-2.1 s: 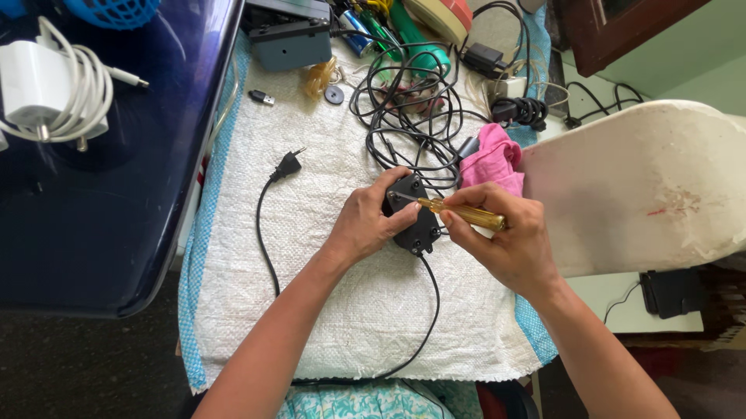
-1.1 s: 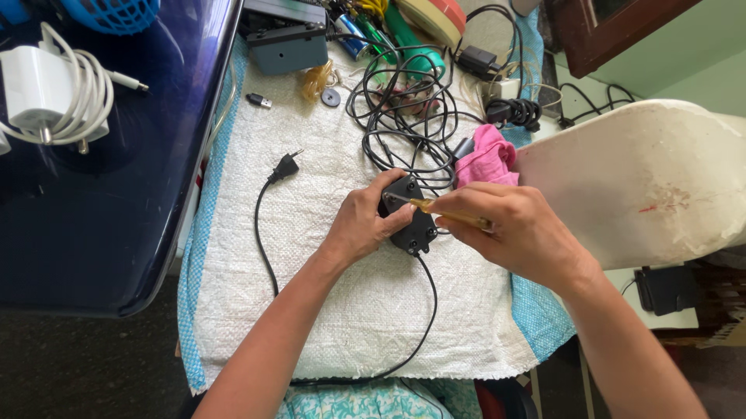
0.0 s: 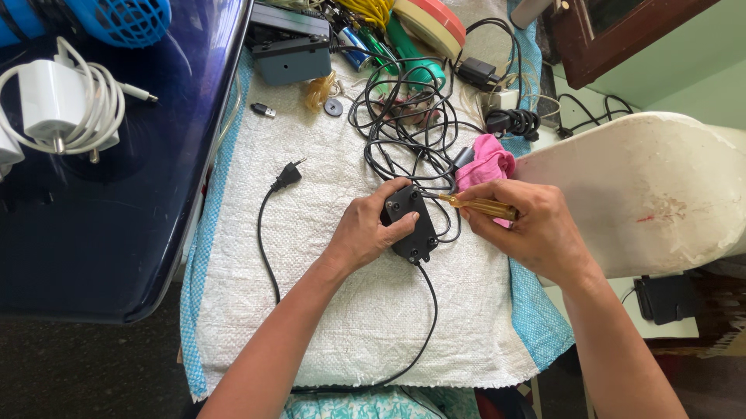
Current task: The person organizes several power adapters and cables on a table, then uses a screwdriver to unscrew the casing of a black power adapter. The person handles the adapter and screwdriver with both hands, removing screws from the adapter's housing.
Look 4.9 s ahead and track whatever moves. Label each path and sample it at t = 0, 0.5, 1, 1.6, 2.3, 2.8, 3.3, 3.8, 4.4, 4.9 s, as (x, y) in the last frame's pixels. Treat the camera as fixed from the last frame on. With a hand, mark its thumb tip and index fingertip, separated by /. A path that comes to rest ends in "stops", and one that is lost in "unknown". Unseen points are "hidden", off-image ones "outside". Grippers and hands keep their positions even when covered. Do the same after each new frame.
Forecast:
yellow-handled screwdriver: (469, 204) (470, 202) (453, 218) (446, 220) (440, 217) (448, 205) (474, 184) (468, 186) (469, 187) (463, 184)
right hand: (465, 215)/(463, 196) (472, 215)/(464, 197) (455, 232)/(449, 212) (445, 236)/(441, 220) (432, 229)/(436, 215) (437, 201)/(455, 188) (470, 186)/(486, 170) (463, 192)/(481, 176) (471, 191)/(478, 178) (471, 196)/(459, 185)

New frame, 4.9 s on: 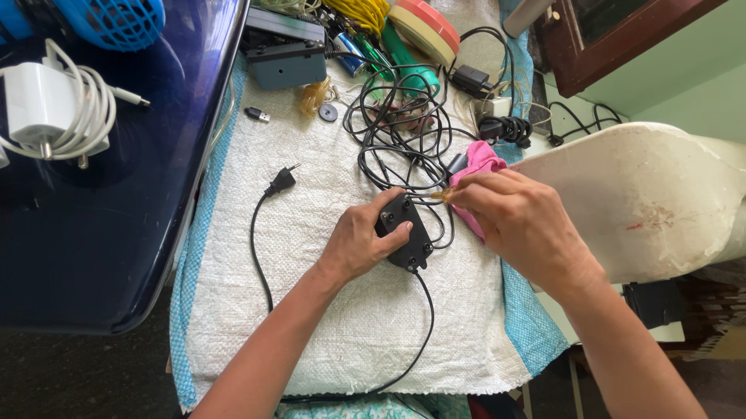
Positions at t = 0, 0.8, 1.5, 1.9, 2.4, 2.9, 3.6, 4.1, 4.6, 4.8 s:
yellow-handled screwdriver: (457, 197) (457, 200) (457, 199) (453, 203) (453, 203) (458, 206) (451, 202) (452, 208) (478, 260) (475, 258)
right hand: (465, 208)/(453, 198) (450, 201)/(460, 191) (454, 207)/(455, 190) (453, 206)/(463, 199) (446, 207)/(459, 196) (440, 208)/(463, 197) (446, 202)/(461, 199) (455, 217)/(453, 204) (478, 266)/(480, 255) (474, 265)/(477, 254)

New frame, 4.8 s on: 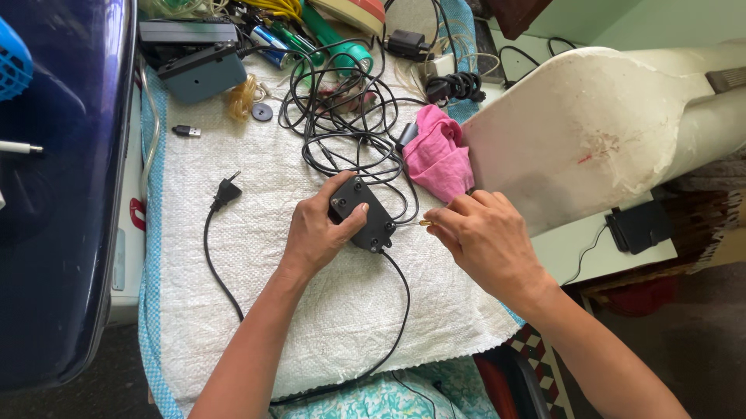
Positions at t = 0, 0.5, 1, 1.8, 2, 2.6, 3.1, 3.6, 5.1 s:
yellow-handled screwdriver: (429, 223) (434, 225) (433, 225) (428, 224) (416, 239) (376, 204) (363, 202) (401, 218) (405, 248)
right hand: (430, 230)/(431, 219) (429, 233)/(440, 212) (429, 231)/(447, 227) (426, 243)/(423, 226) (419, 253)/(414, 238) (391, 217)/(385, 201) (384, 213)/(379, 205) (397, 226)/(390, 212) (419, 258)/(418, 250)

